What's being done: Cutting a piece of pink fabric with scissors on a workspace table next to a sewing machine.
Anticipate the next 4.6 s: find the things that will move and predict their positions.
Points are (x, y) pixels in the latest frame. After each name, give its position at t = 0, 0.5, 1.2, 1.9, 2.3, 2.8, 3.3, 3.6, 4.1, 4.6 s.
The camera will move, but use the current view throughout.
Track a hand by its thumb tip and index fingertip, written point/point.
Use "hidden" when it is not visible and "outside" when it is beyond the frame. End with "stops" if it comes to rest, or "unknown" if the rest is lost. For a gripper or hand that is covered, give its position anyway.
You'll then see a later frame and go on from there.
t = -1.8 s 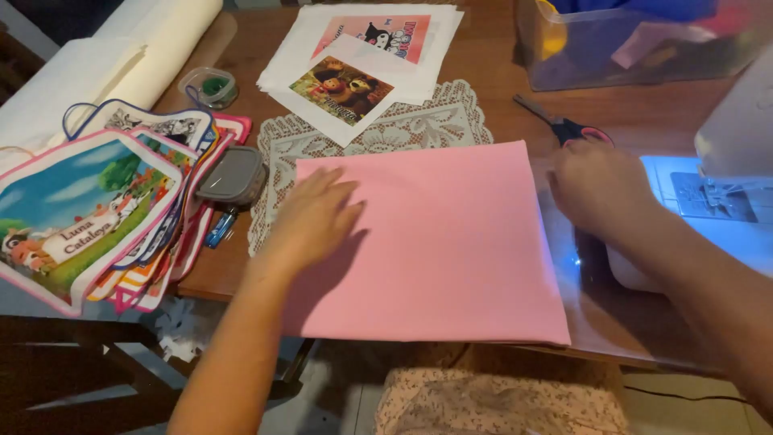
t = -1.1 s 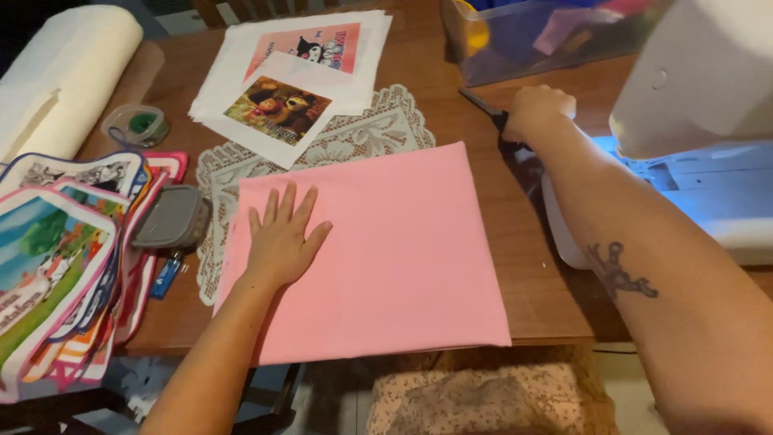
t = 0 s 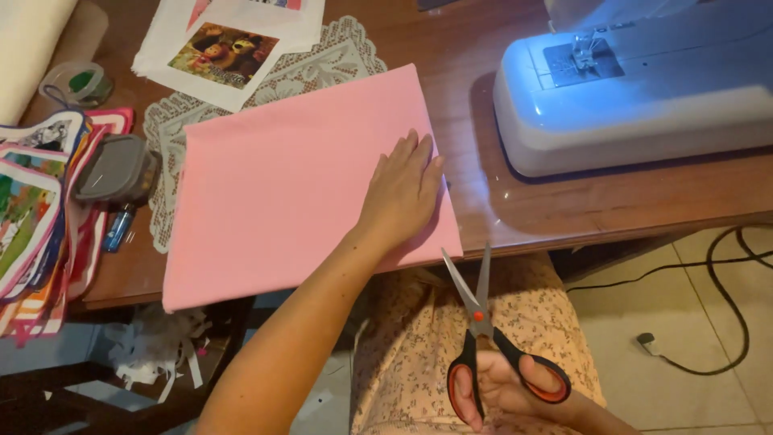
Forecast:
black and red scissors: (479, 324) (486, 327) (571, 308) (533, 309) (539, 306) (501, 321) (502, 306) (489, 313) (481, 309) (483, 285)
large pink fabric piece: (308, 193) (308, 193) (314, 189) (320, 186) (318, 187) (320, 182) (323, 184) (323, 184) (327, 185) (315, 192)
left hand: (436, 160)/(428, 138) (438, 171)/(426, 139) (485, 256)/(490, 256) (467, 267)/(463, 270) (470, 268)/(464, 256) (433, 247)/(444, 228) (445, 252)/(458, 227) (438, 240)/(456, 226) (455, 248)/(454, 242) (460, 198)/(436, 157)
right hand: (527, 359)/(465, 394) (525, 355)/(474, 395) (577, 361)/(542, 363) (550, 363)/(521, 372) (545, 360)/(518, 363) (540, 372)/(501, 401) (538, 351)/(493, 405) (528, 352)/(457, 379) (513, 346)/(451, 383) (509, 323)/(441, 353)

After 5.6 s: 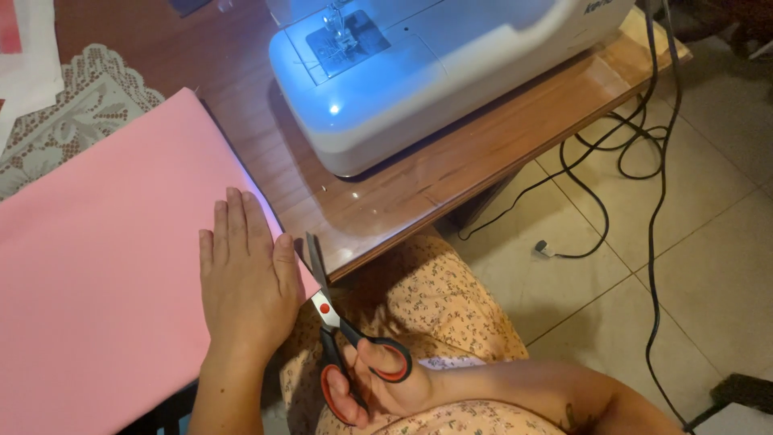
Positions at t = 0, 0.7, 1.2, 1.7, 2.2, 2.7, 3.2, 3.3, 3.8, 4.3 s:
black and red scissors: (327, 314) (615, 183) (584, 157) (574, 157) (596, 163) (603, 164) (595, 164) (616, 151) (621, 153) (552, 228)
large pink fabric piece: (139, 272) (152, 241) (161, 217) (164, 215) (155, 222) (153, 226) (154, 225) (155, 224) (156, 221) (152, 228)
right hand: (366, 341)/(344, 391) (566, 200)/(544, 194) (535, 164)/(530, 163) (536, 169)/(540, 190) (538, 172)/(546, 175) (540, 172)/(550, 176) (528, 177)/(542, 178) (554, 156)/(556, 165) (565, 154)/(560, 167) (508, 250)/(495, 253)

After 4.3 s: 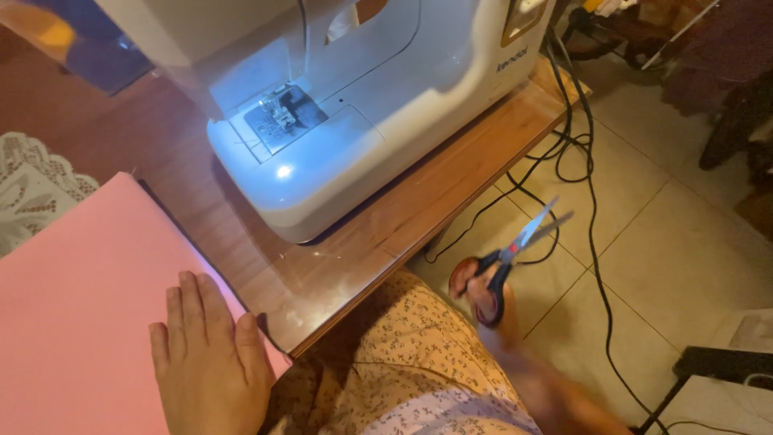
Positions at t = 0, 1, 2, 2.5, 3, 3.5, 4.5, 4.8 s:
black and red scissors: (508, 254) (355, 413) (307, 368) (300, 362) (305, 358) (313, 380) (306, 357) (317, 367)
large pink fabric piece: (106, 320) (50, 406) (69, 397) (67, 397) (72, 396) (84, 401) (94, 394) (100, 392)
left hand: (242, 316)/(200, 276) (269, 367)/(261, 336) (246, 296)/(207, 259) (247, 297)/(208, 261) (252, 302)/(215, 263) (234, 290)/(216, 262) (245, 284)/(208, 247) (250, 291)/(214, 252)
right hand: (473, 279)/(462, 283) (400, 421)/outside (341, 378)/outside (332, 363)/(324, 433) (326, 364)/(322, 429) (323, 401)/outside (322, 361)/(313, 425) (332, 380)/outside

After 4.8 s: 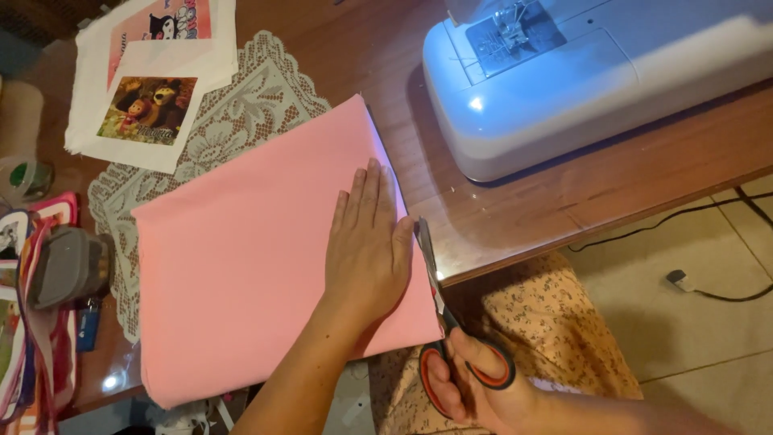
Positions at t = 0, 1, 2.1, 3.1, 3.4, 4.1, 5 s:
black and red scissors: (442, 309) (427, 273) (426, 278) (432, 286) (427, 272) (433, 284) (440, 278)
large pink fabric piece: (283, 259) (313, 216) (337, 217) (329, 219) (287, 262) (287, 273) (293, 274)
left hand: (407, 217)/(383, 172) (398, 178)/(377, 137) (413, 197)/(393, 151) (405, 179)/(395, 135) (398, 173)/(382, 129) (403, 183)/(389, 137) (417, 203)/(391, 157)
right hand: (455, 327)/(443, 378) (430, 297)/(420, 347) (428, 303)/(418, 346) (430, 317)/(432, 357) (435, 290)/(422, 342) (442, 305)/(436, 355) (454, 297)/(435, 346)

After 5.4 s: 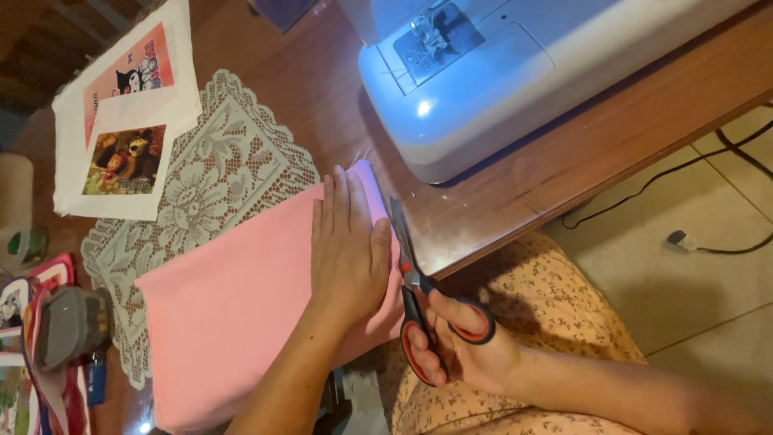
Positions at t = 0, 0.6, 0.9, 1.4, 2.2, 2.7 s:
black and red scissors: (413, 280) (417, 283) (423, 279) (420, 279) (429, 288) (428, 280)
large pink fabric piece: (268, 302) (272, 306) (275, 309) (274, 314) stops
left hand: (380, 220)/(350, 177) (399, 236)/(357, 183) (415, 263)/(365, 191) (422, 288)/(372, 202) (429, 321)/(381, 219) (429, 340)/(386, 229)
right hand: (430, 294)/(424, 346) (427, 302)/(427, 351) (433, 294)/(421, 347) (438, 291)/(420, 347) (443, 304)/(438, 353) (444, 294)/(437, 345)

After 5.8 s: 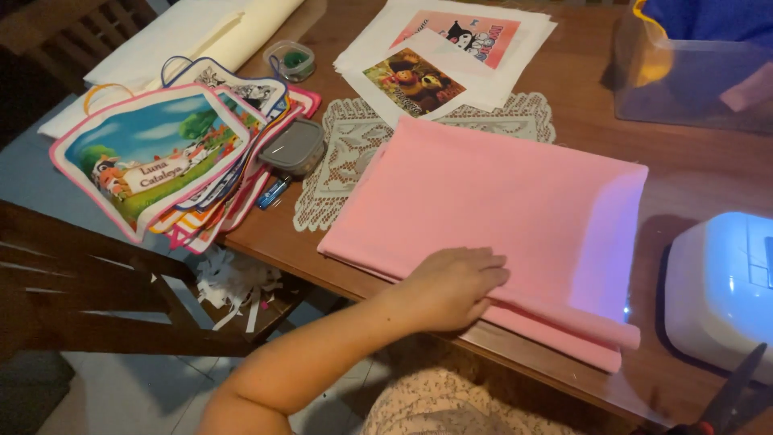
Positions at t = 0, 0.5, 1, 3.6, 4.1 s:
black and red scissors: hidden outside (694, 425) hidden hidden
large pink fabric piece: (489, 224) (527, 97) (453, 79) (471, 383) (471, 383)
folded pink fabric piece: (556, 340) (556, 340) (556, 340) (297, 364) hidden
left hand: (490, 302)/(508, 279) (468, 22)/(467, 33) outside (233, 268)/(253, 252) unknown

